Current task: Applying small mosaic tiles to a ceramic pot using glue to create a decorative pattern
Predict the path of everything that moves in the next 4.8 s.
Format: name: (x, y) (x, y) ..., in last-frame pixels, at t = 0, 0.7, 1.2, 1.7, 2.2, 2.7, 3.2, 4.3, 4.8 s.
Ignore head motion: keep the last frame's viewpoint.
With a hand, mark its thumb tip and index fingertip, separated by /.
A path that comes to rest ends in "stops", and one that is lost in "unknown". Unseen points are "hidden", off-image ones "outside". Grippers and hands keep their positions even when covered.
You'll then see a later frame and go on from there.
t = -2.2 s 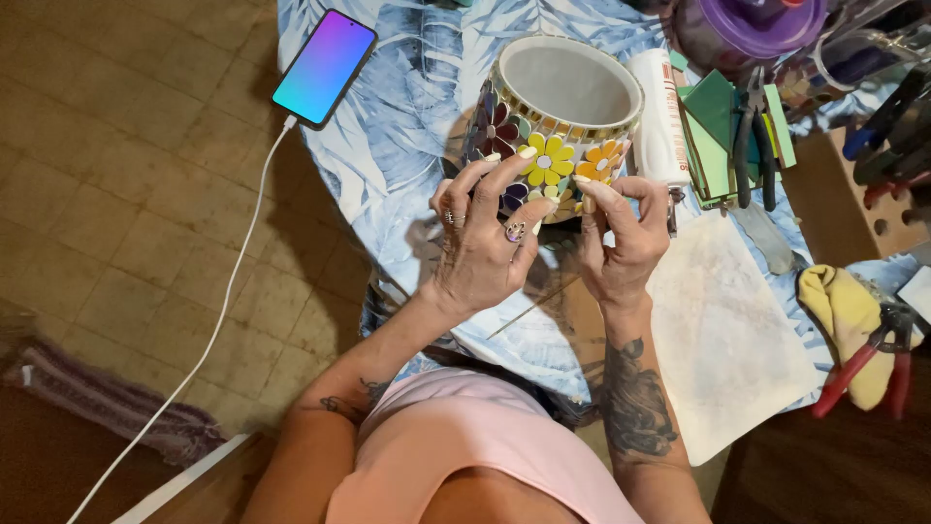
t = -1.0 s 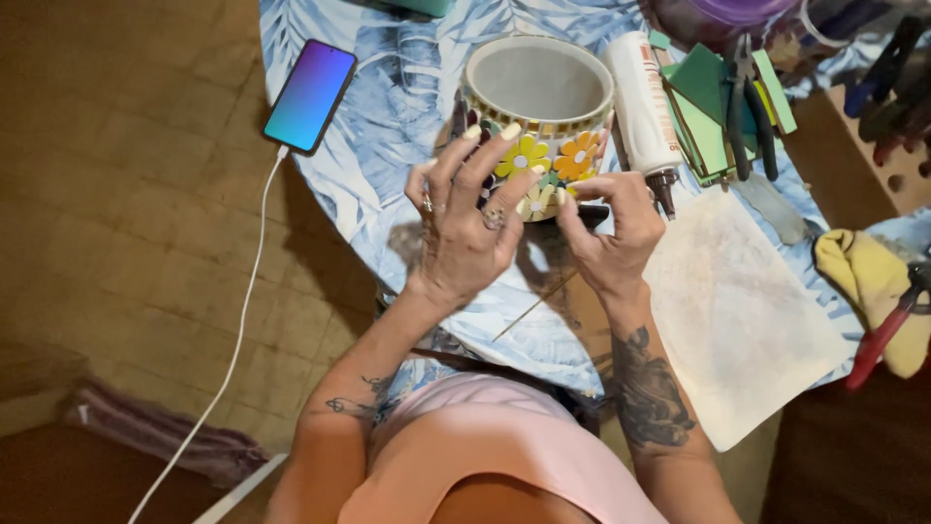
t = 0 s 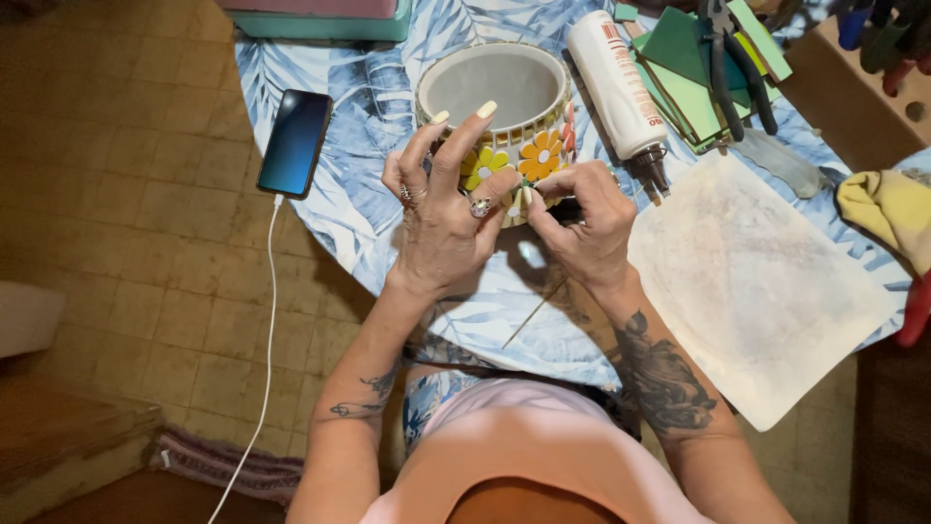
left hand: (508, 187)/(511, 181) (506, 189)/(510, 183) (510, 188)/(513, 185) (513, 188)/(523, 175) (505, 191)/(515, 174) (489, 177)/(497, 123) (495, 187)/(496, 124) (460, 266)/(456, 229) (479, 200)/(483, 129)
right hand: (531, 184)/(544, 188) (524, 186)/(545, 186) (525, 187)/(544, 186) (528, 187)/(544, 186) (537, 180)/(550, 180) (534, 179)/(545, 193) (525, 184)/(540, 190) (581, 279)/(589, 286) (524, 209)/(540, 224)

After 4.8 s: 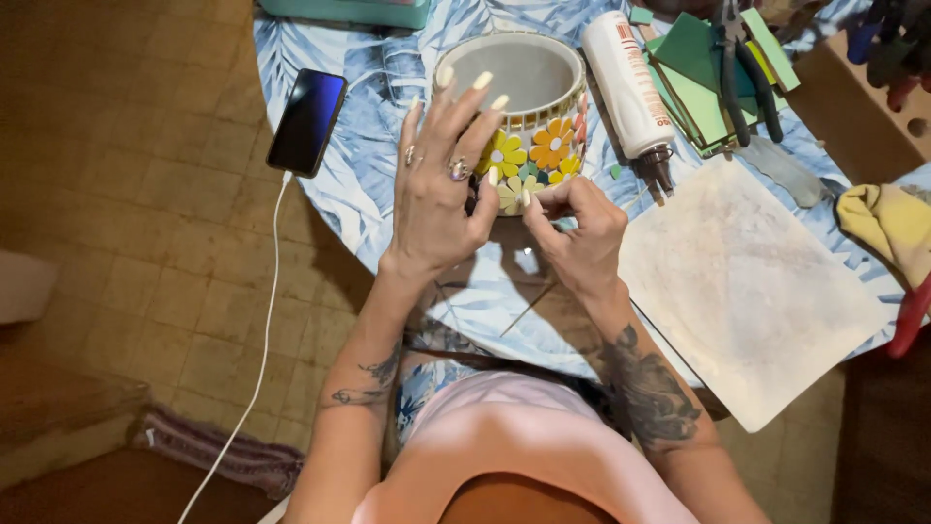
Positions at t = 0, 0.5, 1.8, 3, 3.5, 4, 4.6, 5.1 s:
green leaf-shaped tile: (529, 243) (529, 243) (529, 243) (529, 243) (529, 243) (508, 256) stops
left hand: (489, 181)/(499, 107) (488, 164)/(505, 104) (486, 168)/(505, 106) (496, 274)/(508, 252) (488, 265)/(498, 248) (483, 265)/(493, 248) (484, 268)/(495, 256) (485, 265)/(501, 257)
right hand: (532, 194)/(547, 209) (527, 180)/(537, 202) (531, 185)/(537, 198) (556, 298)/(572, 312) (540, 257)/(544, 250) (515, 256)/(514, 253) (524, 258)/(521, 254) (523, 258)/(518, 252)

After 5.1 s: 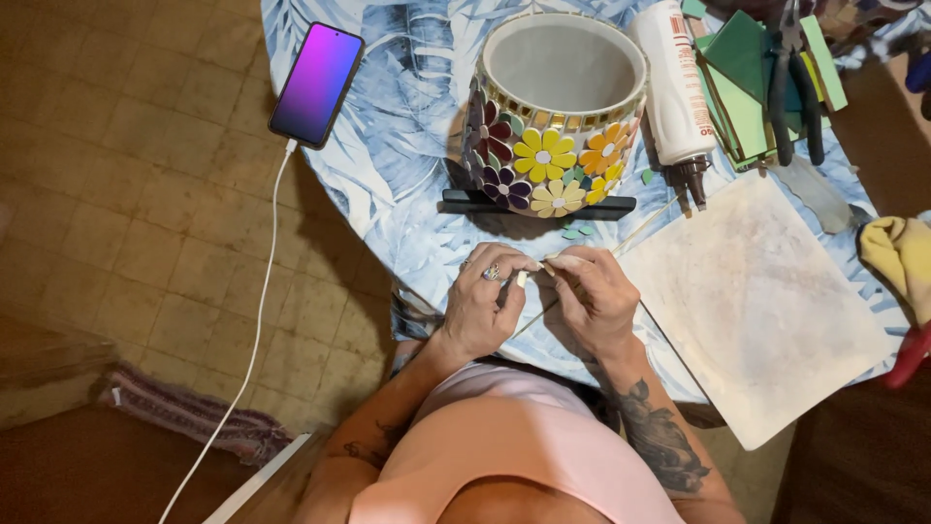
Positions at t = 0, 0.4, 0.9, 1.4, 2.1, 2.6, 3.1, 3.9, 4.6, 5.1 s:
green leaf-shaped tile: (540, 265) (544, 263) (545, 263) (546, 264) (548, 265) (607, 176) (576, 144) (575, 134) (576, 148) (611, 216)
right hand: (553, 268)/(551, 263) (555, 268)/(551, 265) (556, 267)/(554, 267) (558, 268)/(553, 268) (558, 267)/(553, 267) (613, 178)/(621, 171) (587, 139)/(594, 138) (588, 148)/(583, 136) (585, 149)/(592, 140) (624, 227)/(625, 215)

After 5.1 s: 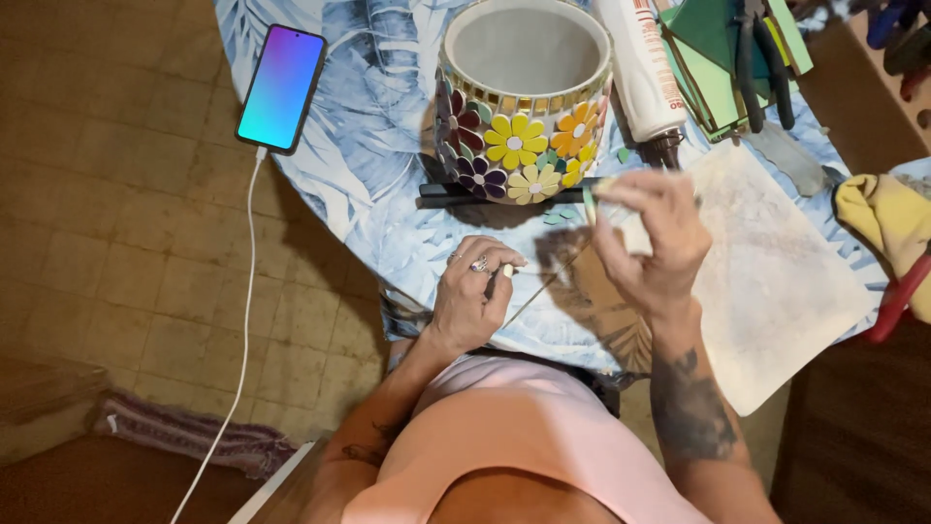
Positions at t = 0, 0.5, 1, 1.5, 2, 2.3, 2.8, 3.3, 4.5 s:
green leaf-shaped tile: (588, 195) (548, 262) stops
light green leaf-shaped tile: (553, 220) (552, 218) (545, 227) (553, 132) (533, 124) (537, 120) (551, 127) stops
left hand: (504, 268)/(520, 267) (504, 265)/(520, 266) (505, 270)/(521, 271) (498, 270)/(518, 269) (498, 215)/(524, 196) (518, 196)/(548, 165) (508, 187)/(539, 154) (506, 184)/(534, 152) (498, 144)/(506, 80)
right hand: (602, 206)/(602, 194) (561, 228)/(563, 219) (560, 238)/(559, 226) (554, 139)/(565, 131) (542, 122)/(548, 111) (548, 114)/(551, 101) (573, 116)/(579, 100) (566, 123)/(564, 117) (535, 192)/(546, 136)

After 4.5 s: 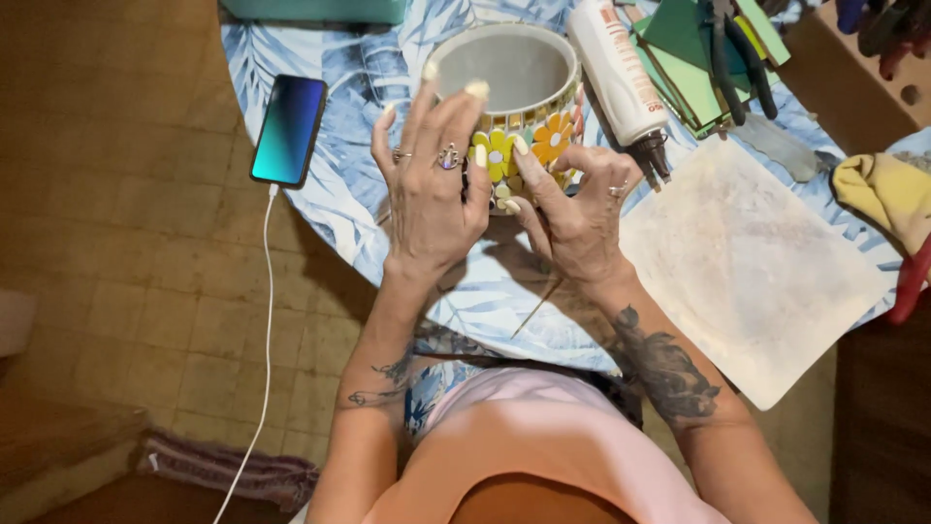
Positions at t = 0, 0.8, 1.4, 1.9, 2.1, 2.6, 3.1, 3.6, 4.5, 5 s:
white glue bottle: (618, 73) (618, 73) (618, 73) (618, 73) (618, 73) (618, 73) (618, 73) (618, 73) (863, 115) (872, 211)
light green leaf-shaped tile: (519, 137) (527, 136) (523, 140) (521, 137) (520, 135) (520, 132) (572, 165) (603, 246) (623, 251) (627, 258)
left hand: (478, 157)/(477, 98) (479, 160)/(487, 101) (417, 153)/(407, 97) (411, 158)/(406, 113) (413, 166)/(419, 118) (428, 170)/(429, 127) (546, 245)/(533, 199) (594, 258)/(591, 247) (623, 260)/(604, 240) (624, 261)/(613, 249)
right hand: (516, 198)/(521, 145) (545, 128)/(571, 117) (612, 120)/(603, 110) (531, 145)/(538, 125) (527, 133)/(542, 123) (530, 127)/(533, 129) (568, 175)/(577, 179) (630, 210)/(637, 197) (791, 202)/(850, 99) (769, 268)/outside

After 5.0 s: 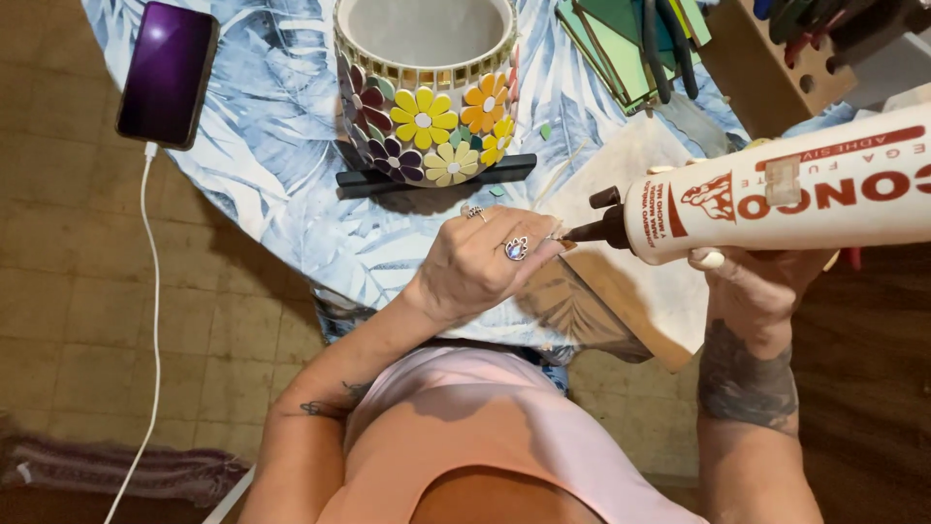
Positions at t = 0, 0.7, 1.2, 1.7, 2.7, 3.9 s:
white glue bottle: (786, 194) (770, 197) (774, 200) (694, 57) (553, 7) (553, 7)
light green leaf-shaped tile: (561, 237) (554, 237) (555, 241) (549, 244) (497, 202) (444, 94)
left hand: (559, 240)/(548, 227) (552, 240)/(541, 230) (563, 246)/(552, 235) (539, 247)/(544, 246) (499, 208)/(514, 217) (455, 198)/(435, 132)
right hand: (694, 248)/(864, 174) (716, 262)/(899, 210) (662, 263)/(743, 229) (648, 99)/(699, 34) (516, 220)/(518, 205) (456, 103)/(456, 93)

